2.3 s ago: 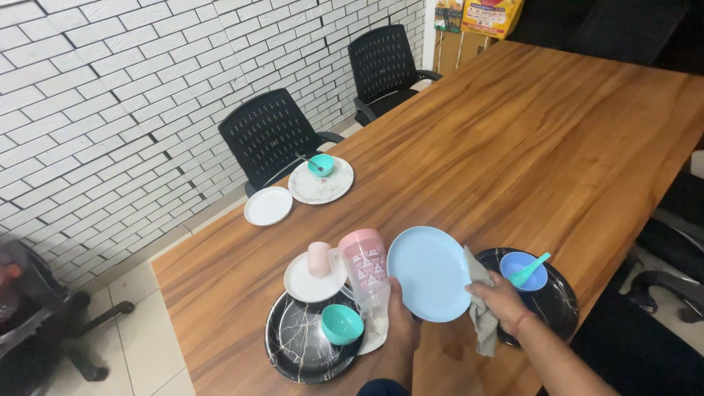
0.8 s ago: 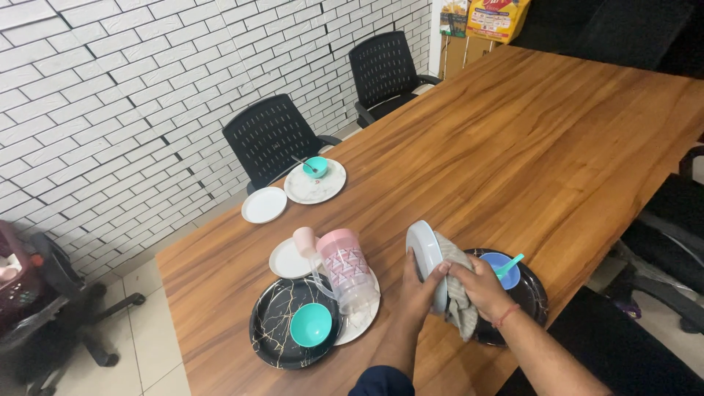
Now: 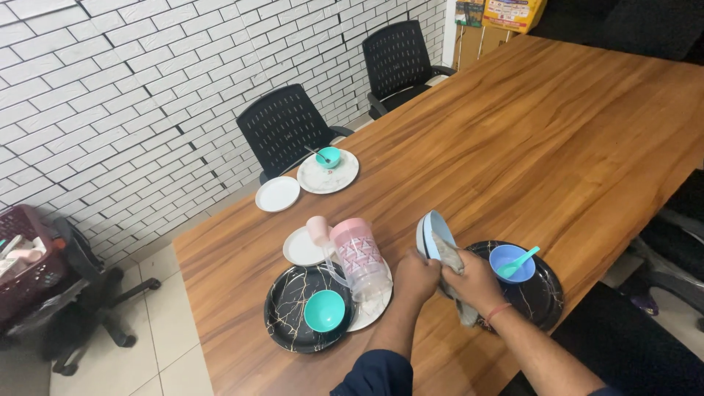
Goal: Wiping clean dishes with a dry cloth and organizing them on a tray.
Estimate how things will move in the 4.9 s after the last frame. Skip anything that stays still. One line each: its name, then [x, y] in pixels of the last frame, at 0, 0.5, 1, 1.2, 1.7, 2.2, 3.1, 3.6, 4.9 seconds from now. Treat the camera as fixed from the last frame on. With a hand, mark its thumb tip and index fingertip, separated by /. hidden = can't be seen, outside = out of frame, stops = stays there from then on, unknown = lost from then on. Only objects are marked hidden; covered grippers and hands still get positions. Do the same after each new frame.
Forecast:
light blue plate: [440, 242] [454, 245] [382, 254] [359, 260] [351, 264] [370, 249] [395, 235] [409, 233] [367, 240]
small grey plate: [422, 240] [364, 265] [312, 295] [313, 292] [306, 290] stops
grey cloth: [454, 275] [474, 267] [407, 270] [385, 273] [377, 275] [361, 275] [396, 243] [419, 185] [369, 214]
left hand: [431, 259]/[419, 258] [352, 281]/[346, 286] [309, 313]/[313, 314] [309, 316]/[310, 317] [311, 315]/[318, 320] [330, 264]/[365, 251] [382, 251]/[390, 234] [396, 249]/[397, 231] [390, 217]/[393, 222]
right hand: [441, 266]/[442, 250] [463, 253]/[465, 256] [394, 265]/[397, 254] [374, 271]/[376, 261] [365, 274]/[365, 264] [358, 289]/[358, 267] [388, 266]/[396, 222] [412, 208]/[418, 169] [364, 235]/[366, 193]

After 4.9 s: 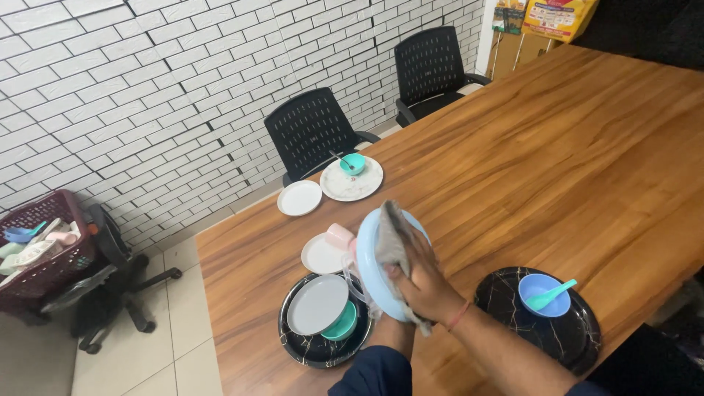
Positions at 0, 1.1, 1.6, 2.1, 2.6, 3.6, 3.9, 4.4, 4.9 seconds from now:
light blue plate: [387, 265] [445, 295] [466, 341] [480, 376] [472, 384] [497, 380] [502, 374] [502, 372] [517, 375]
grey cloth: [394, 244] [505, 307] [528, 359] outside outside outside outside outside outside
left hand: [414, 244]/[416, 249] [401, 283]/[399, 284] [424, 328]/[424, 335] [432, 362]/[432, 358] [431, 375]/[427, 367] [463, 375]/[455, 368] [469, 370]/[461, 366] [465, 356]/[458, 351] [481, 364]/[482, 375]
right hand: [386, 266]/[392, 221] [492, 289]/[492, 283] [516, 342]/[517, 324] [530, 393]/[537, 375] outside/[530, 389] outside/[556, 383] [549, 388]/[559, 375] [558, 382]/[566, 374] [546, 381]/[555, 372]

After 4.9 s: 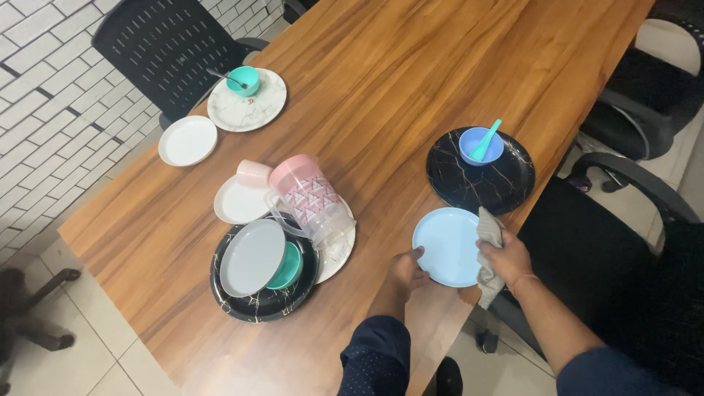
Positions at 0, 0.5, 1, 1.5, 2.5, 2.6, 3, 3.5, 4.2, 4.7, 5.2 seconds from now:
light blue plate: [452, 246] [465, 250] [454, 238] [452, 235] [451, 234] [455, 234] [426, 219] stops
small grey plate: [252, 257] [252, 257] [252, 257] [252, 257] [252, 257] [252, 257] [252, 257] [252, 257] [252, 257] [227, 242] [230, 246]
grey cloth: [488, 254] [485, 265] [475, 255] [483, 246] [464, 227] [446, 217] [350, 208] [309, 193] [322, 182] [318, 173] [307, 164]
left hand: [421, 247]/[423, 257] [427, 260]/[428, 272] [418, 253]/[418, 252] [414, 242]/[413, 244] [414, 222]/[411, 224] [414, 212]/[415, 223] [349, 206]/[346, 196] [297, 208]/[288, 200] [299, 203]/[283, 212] [262, 225]/[250, 226] [263, 246]/[254, 241]
right hand: [478, 243]/[484, 233] [479, 262]/[489, 244] [468, 250]/[479, 233] [474, 240]/[481, 226] [456, 217]/[466, 208] [437, 207]/[446, 198] [347, 224]/[347, 208] [317, 203]/[309, 183] [313, 189]/[320, 172] [311, 185]/[314, 170] [306, 181]/[307, 159]

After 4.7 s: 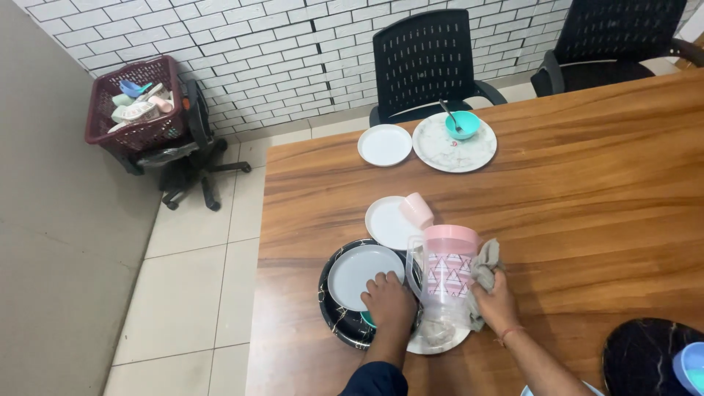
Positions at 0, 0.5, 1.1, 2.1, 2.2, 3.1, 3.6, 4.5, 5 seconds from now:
grey cloth: [484, 275] [482, 264] [435, 190] [408, 183] [404, 188] [381, 294] [366, 336] [390, 306] [329, 296]
pale pink cup: [417, 210] [417, 210] [419, 212] [401, 200] [386, 204] [362, 272] [378, 313] [379, 283] [375, 260]
left hand: [404, 290]/[393, 282] [392, 308]/[387, 296] [425, 269]/[410, 247] [405, 230]/[389, 224] [390, 216]/[367, 212] [355, 286]/[359, 282] [364, 394]/[352, 321] [366, 363]/[342, 288] [337, 282]/[352, 260]
right hand: [470, 282]/[482, 268] [469, 279]/[485, 260] [434, 212]/[443, 190] [403, 204]/[417, 169] [390, 212]/[410, 175] [354, 311]/[370, 275] [363, 356]/[346, 331] [389, 322]/[373, 303] [336, 324]/[328, 281]

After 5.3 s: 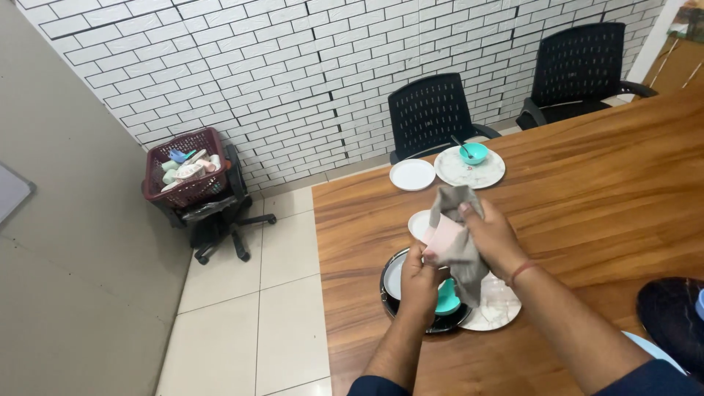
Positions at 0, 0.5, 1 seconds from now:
grey cloth: [462, 240] [469, 254] [498, 288]
pale pink cup: [442, 236] [444, 236] [472, 257]
left hand: [428, 249]/[440, 247] [463, 265]/[461, 248] [438, 265]/[464, 257]
right hand: [462, 208]/[459, 204] [465, 244]/[474, 226] [500, 243]/[489, 233]

